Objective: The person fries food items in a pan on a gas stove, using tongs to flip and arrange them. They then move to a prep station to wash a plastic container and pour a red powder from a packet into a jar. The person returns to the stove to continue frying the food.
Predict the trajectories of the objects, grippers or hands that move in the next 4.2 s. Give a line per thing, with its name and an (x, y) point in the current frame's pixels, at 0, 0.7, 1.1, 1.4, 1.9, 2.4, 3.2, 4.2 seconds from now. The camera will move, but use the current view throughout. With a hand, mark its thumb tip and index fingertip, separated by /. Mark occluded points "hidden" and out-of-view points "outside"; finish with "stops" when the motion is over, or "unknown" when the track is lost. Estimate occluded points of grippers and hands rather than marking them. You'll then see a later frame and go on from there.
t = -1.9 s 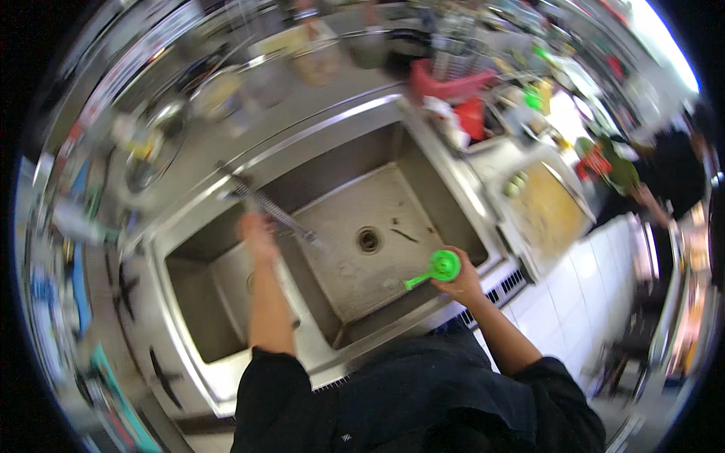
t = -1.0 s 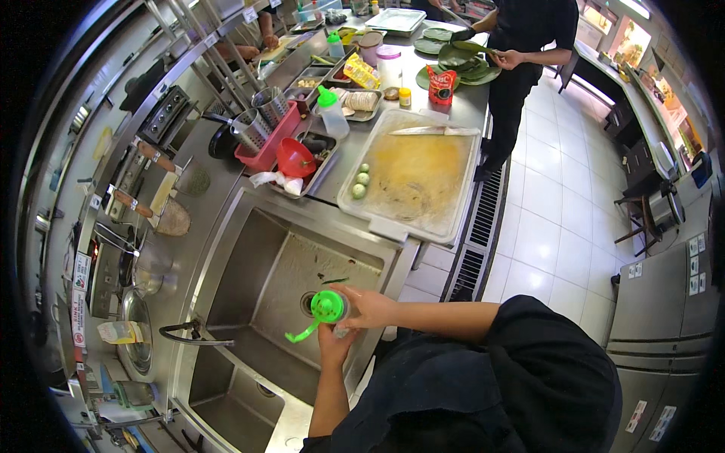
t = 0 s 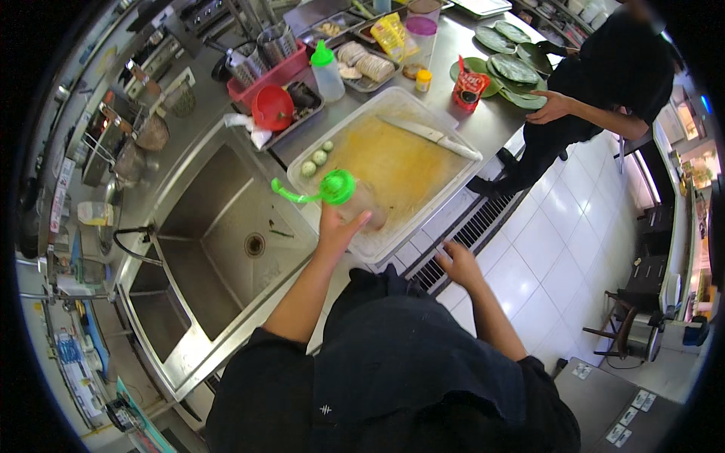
clear plastic squeeze bottle: (357, 205) (390, 201) (401, 201) (391, 201) (379, 187) (393, 200) (365, 179) (376, 178)
green nozzle cap with strap: (336, 187) (393, 181) (416, 176) (414, 187) (392, 170) (411, 186) (369, 155) (390, 151)
left hand: (368, 216)/(347, 187) (411, 202)/(390, 173) (415, 211)/(399, 181) (411, 221)/(402, 183) (395, 202)/(373, 164) (401, 215)/(390, 174) (386, 189)/(356, 159) (390, 196)/(366, 164)
right hand: (437, 258)/(443, 246) (394, 193)/(384, 168) (415, 192)/(399, 168) (427, 200)/(407, 201) (424, 180)/(411, 166) (437, 154)/(436, 154) (436, 150)/(427, 152) (394, 123)/(385, 119)

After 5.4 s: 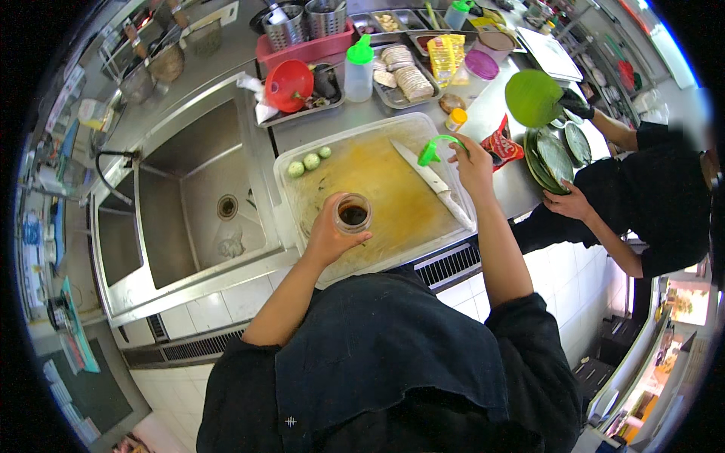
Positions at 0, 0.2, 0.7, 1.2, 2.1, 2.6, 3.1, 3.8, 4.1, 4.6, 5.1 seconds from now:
red sauce pouch: (501, 147) (501, 147) (501, 147) (501, 147) (501, 147) (507, 154) (525, 179) (441, 241) (407, 237) (378, 238) (370, 242)
left hand: (370, 235)/(347, 195) (367, 236)/(345, 198) (365, 238)/(343, 201) (363, 238)/(343, 201) (347, 243)/(314, 202) (333, 250)/(306, 219) (352, 275)/(353, 257) (422, 271)/(420, 216) (420, 265)/(420, 217) (419, 261)/(431, 228) (420, 261)/(439, 237)
right hand: (457, 147)/(453, 134) (452, 141)/(452, 132) (439, 161)/(445, 146) (428, 181)/(444, 154) (515, 128)/(512, 111) (511, 138)/(511, 135) (533, 179)/(525, 178) (477, 234)/(473, 241) (442, 210)/(446, 220) (413, 182)/(418, 194) (400, 174)/(409, 187)

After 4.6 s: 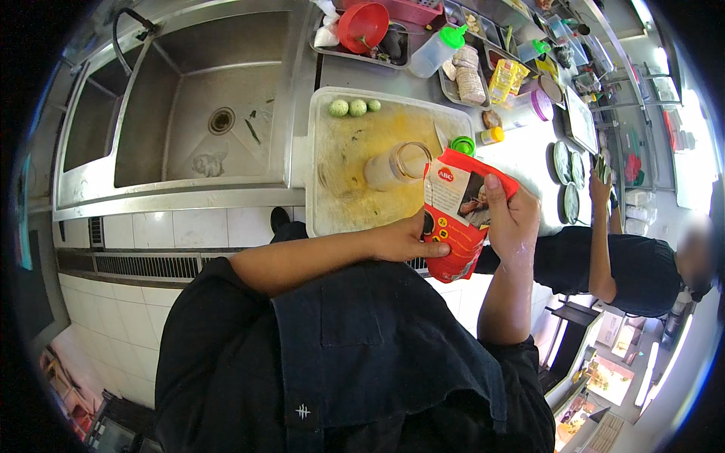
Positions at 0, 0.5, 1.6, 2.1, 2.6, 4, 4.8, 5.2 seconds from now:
left hand: (450, 249)/(461, 222) (454, 249)/(469, 233) (461, 243)/(471, 244) (466, 241)/(475, 244) (468, 239)/(477, 246) (473, 236)/(482, 241) (476, 239)/(485, 246) (477, 239)/(486, 248)
right hand: (490, 176)/(481, 188) (483, 164)/(477, 178) (477, 151)/(475, 166) (473, 146)/(469, 161) (472, 141)/(470, 160) stops

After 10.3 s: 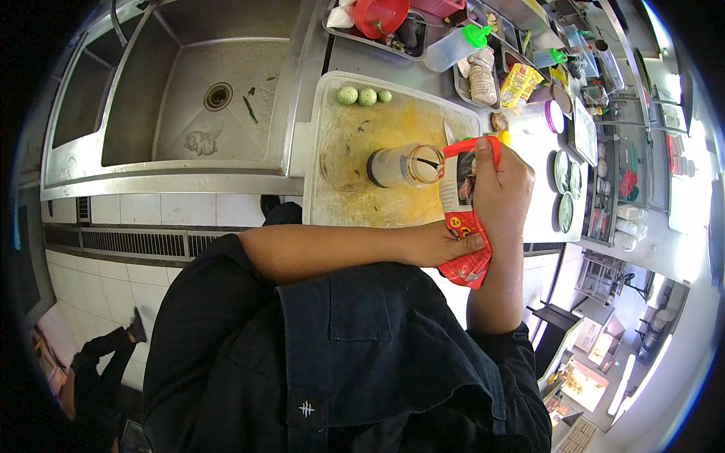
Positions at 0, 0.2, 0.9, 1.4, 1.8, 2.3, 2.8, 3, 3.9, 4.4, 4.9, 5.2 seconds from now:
left hand: (483, 239)/(484, 253) (484, 238)/(483, 253) (483, 236)/(483, 249) (482, 234)/(480, 250) (485, 233)/(481, 249) (484, 229)/(481, 246) (482, 230)/(479, 248) (480, 230)/(477, 248) (485, 228)/(477, 247) (482, 226)/(479, 243) (483, 228)/(465, 251) (482, 230)/(459, 249)

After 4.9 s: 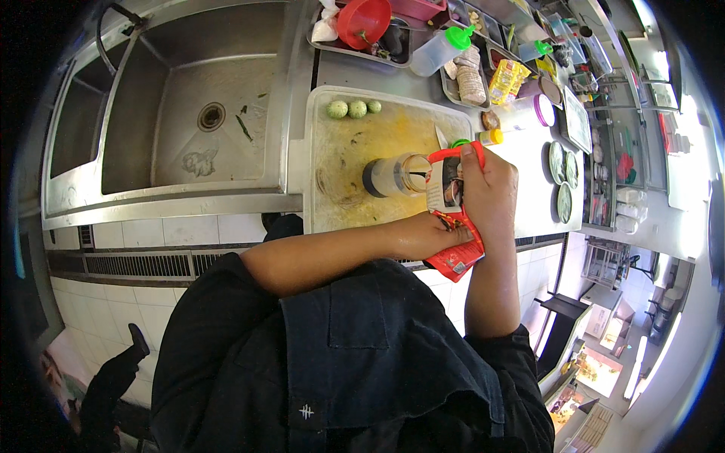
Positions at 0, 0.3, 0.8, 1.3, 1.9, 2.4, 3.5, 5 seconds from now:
left hand: (479, 231)/(463, 254) (478, 233)/(458, 253) (480, 232)/(451, 252) (476, 232)/(447, 253) (483, 234)/(451, 252) (484, 235)/(450, 252) (479, 239)/(445, 247) (467, 244)/(460, 238)
right hand: (468, 148)/(468, 169) (468, 147)/(468, 168) (466, 148)/(467, 169) (465, 152)/(464, 171) (465, 153)/(464, 174) (465, 154)/(460, 174) (464, 157)/(457, 176) (460, 162)/(456, 181)

